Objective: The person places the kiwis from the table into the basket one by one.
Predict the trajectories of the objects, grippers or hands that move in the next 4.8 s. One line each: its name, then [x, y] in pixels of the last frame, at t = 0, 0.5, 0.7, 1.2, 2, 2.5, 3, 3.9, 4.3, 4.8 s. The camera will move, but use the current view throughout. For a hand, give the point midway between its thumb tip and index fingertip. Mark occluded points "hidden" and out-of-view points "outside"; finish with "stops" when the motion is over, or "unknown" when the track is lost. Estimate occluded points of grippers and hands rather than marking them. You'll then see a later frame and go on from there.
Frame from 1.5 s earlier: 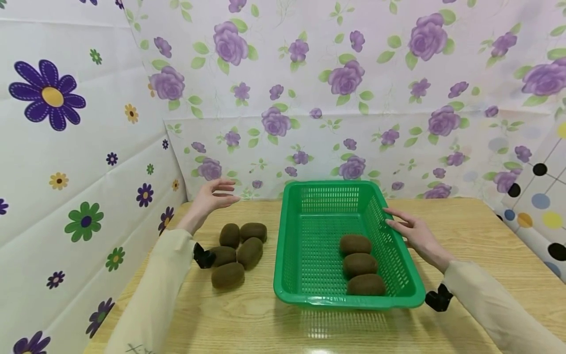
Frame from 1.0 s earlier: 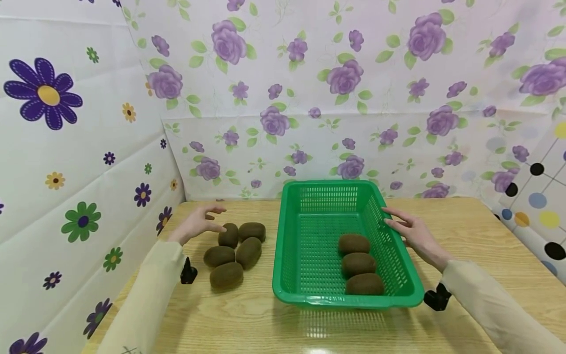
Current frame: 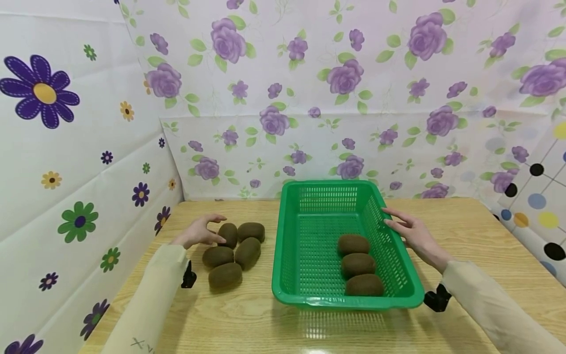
brown kiwi: [227, 235] [227, 235] [228, 235] [228, 234] [214, 226] [224, 215] [247, 206] [303, 209] [318, 233] [327, 261]
left hand: [225, 227] [226, 229] [227, 229] [229, 229] [216, 221] [224, 211] [246, 202] [300, 206] [315, 230] [325, 256]

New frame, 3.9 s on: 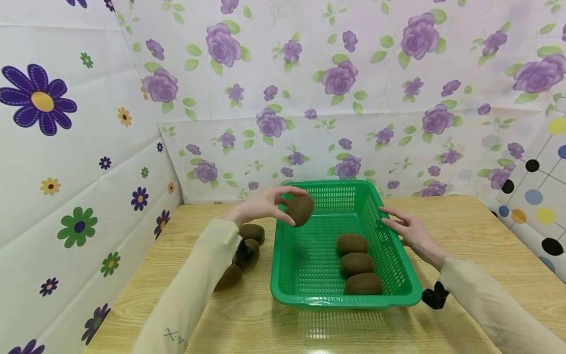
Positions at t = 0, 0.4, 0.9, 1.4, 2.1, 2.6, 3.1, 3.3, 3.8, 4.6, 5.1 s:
brown kiwi: [300, 209] [315, 233] [325, 261] [330, 274] [327, 283] stops
left hand: [297, 207] [312, 230] [323, 256] [328, 270] [324, 279] [327, 274] [327, 249] [320, 236] [287, 217] [231, 231] [214, 246]

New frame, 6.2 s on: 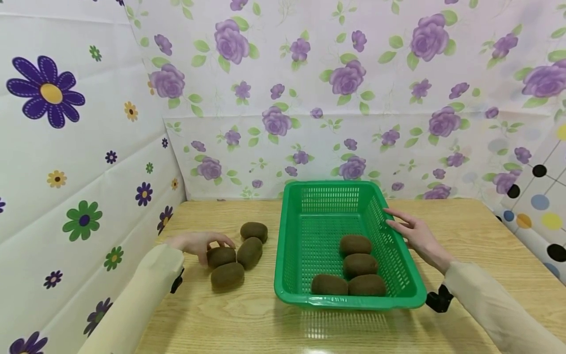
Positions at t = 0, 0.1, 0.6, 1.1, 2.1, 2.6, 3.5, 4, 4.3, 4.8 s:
brown kiwi: [221, 257] [221, 257] [221, 257] [215, 250] [237, 226] [264, 215] [328, 222] [335, 244] [331, 250] [327, 259]
left hand: [217, 253] [217, 254] [220, 256] [214, 248] [237, 223] [263, 213] [324, 220] [332, 241] [329, 247] [326, 256]

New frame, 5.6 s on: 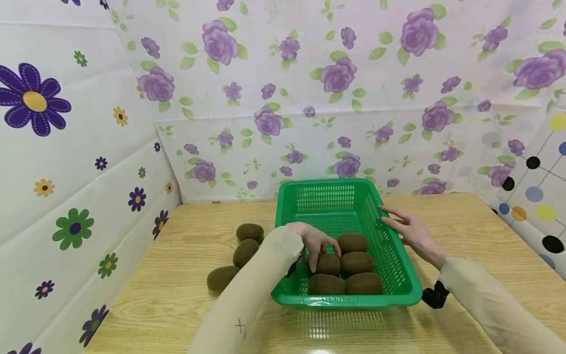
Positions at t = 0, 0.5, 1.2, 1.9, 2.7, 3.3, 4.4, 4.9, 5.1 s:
brown kiwi: [223, 278] [223, 278] [223, 278] [223, 278] [223, 278] [220, 280] [222, 270] [229, 249] [238, 240]
left hand: [325, 260] [326, 249] [296, 227] [245, 244] [221, 266] [222, 273] [223, 264] [230, 244] [238, 236]

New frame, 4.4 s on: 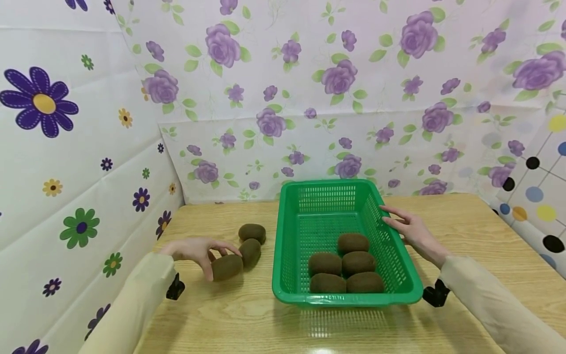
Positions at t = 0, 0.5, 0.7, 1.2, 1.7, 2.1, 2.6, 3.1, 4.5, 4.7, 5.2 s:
brown kiwi: [226, 267] [233, 247] [241, 238] [262, 224] [288, 216] [312, 220] [324, 231] [322, 239] [321, 245] stops
left hand: [226, 264] [233, 244] [241, 235] [260, 221] [287, 215] [310, 218] [321, 229] [320, 236] [324, 216] [316, 209] [292, 210]

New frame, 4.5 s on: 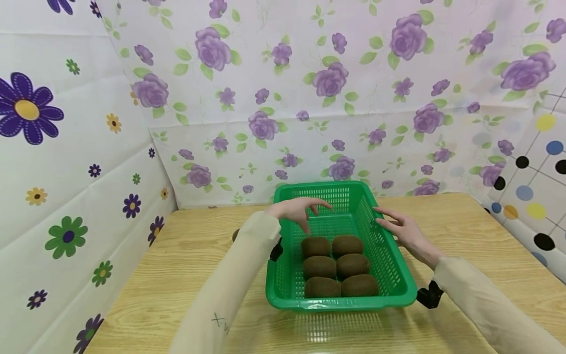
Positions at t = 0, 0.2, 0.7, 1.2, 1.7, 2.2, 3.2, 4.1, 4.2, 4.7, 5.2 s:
brown kiwi: [241, 259] [241, 259] [241, 259] [241, 259] [241, 259] [241, 259] [241, 259] [239, 262] [238, 261] [235, 242] [246, 221]
left hand: [318, 218] [309, 211] [285, 213] [256, 229] [240, 243] [236, 250] [241, 253] [238, 256] [237, 255] [234, 237] [245, 216]

